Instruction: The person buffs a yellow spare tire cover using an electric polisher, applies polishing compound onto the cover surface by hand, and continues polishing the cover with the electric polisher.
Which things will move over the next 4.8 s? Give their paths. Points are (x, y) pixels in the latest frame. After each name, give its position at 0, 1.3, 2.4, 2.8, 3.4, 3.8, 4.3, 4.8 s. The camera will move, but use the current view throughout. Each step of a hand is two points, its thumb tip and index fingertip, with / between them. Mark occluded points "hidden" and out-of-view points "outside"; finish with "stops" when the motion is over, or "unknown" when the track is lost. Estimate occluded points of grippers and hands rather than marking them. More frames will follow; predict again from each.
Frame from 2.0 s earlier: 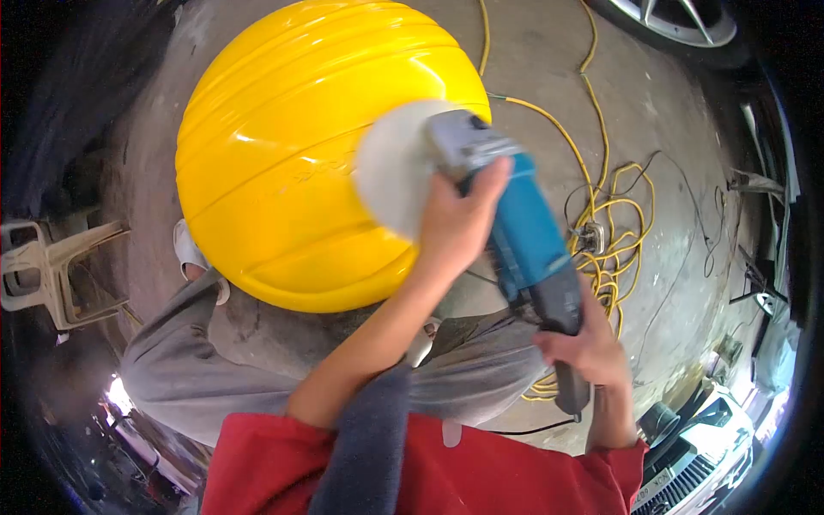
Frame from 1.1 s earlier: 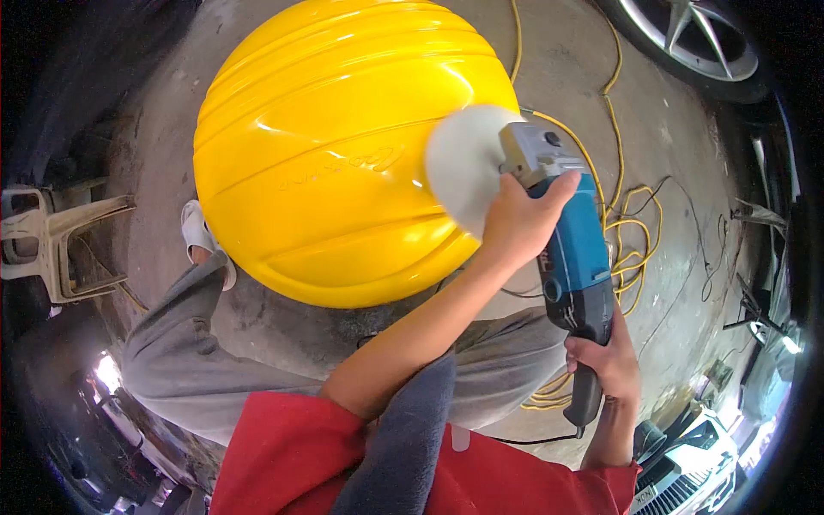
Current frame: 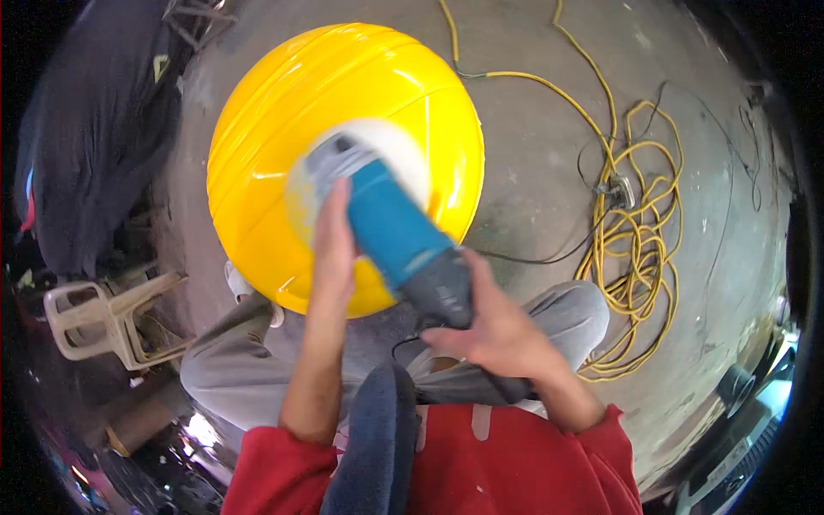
blue electric polisher with white pad: (393, 229) (281, 222) (303, 203) (334, 172) (281, 232) (399, 140) (221, 294) (245, 270)
left hand: (345, 176)/(369, 174) (234, 196)/(253, 181) (254, 202)/(277, 191) outside unknown
right hand: (444, 326)/(477, 241) (326, 300)/(335, 217) (353, 295)/(370, 214) (362, 268)/(389, 196) (332, 306)/(342, 231) (416, 239)/(437, 193) (266, 361)/(269, 303) (294, 349)/(303, 274)

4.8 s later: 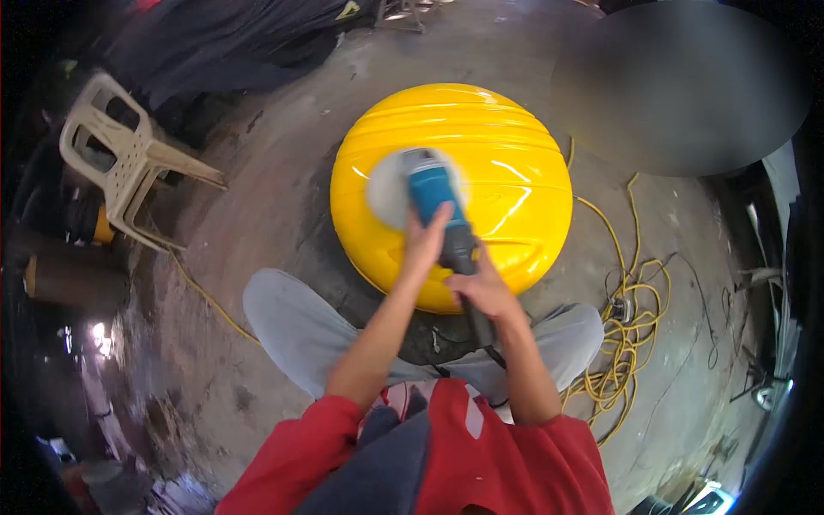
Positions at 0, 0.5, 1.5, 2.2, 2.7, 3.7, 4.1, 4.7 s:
blue electric polisher with white pad: (435, 203) (513, 190) (451, 199) (490, 191) (356, 193) (467, 177) (514, 179) (477, 177)
left hand: (446, 204)/(426, 197) (524, 191)/(504, 185) (459, 203)/(445, 201) (503, 196)/(471, 175) (365, 206)/(336, 182) (477, 188)/(455, 150) (525, 193)/(493, 158) (487, 188)/(449, 160)
right hand: (448, 281)/(474, 236) (501, 256)/(515, 237) (467, 281)/(484, 237) (473, 263)/(498, 238) (335, 271)/(371, 238) (424, 232)/(466, 219) (480, 238)/(507, 220) (458, 247)/(476, 224)

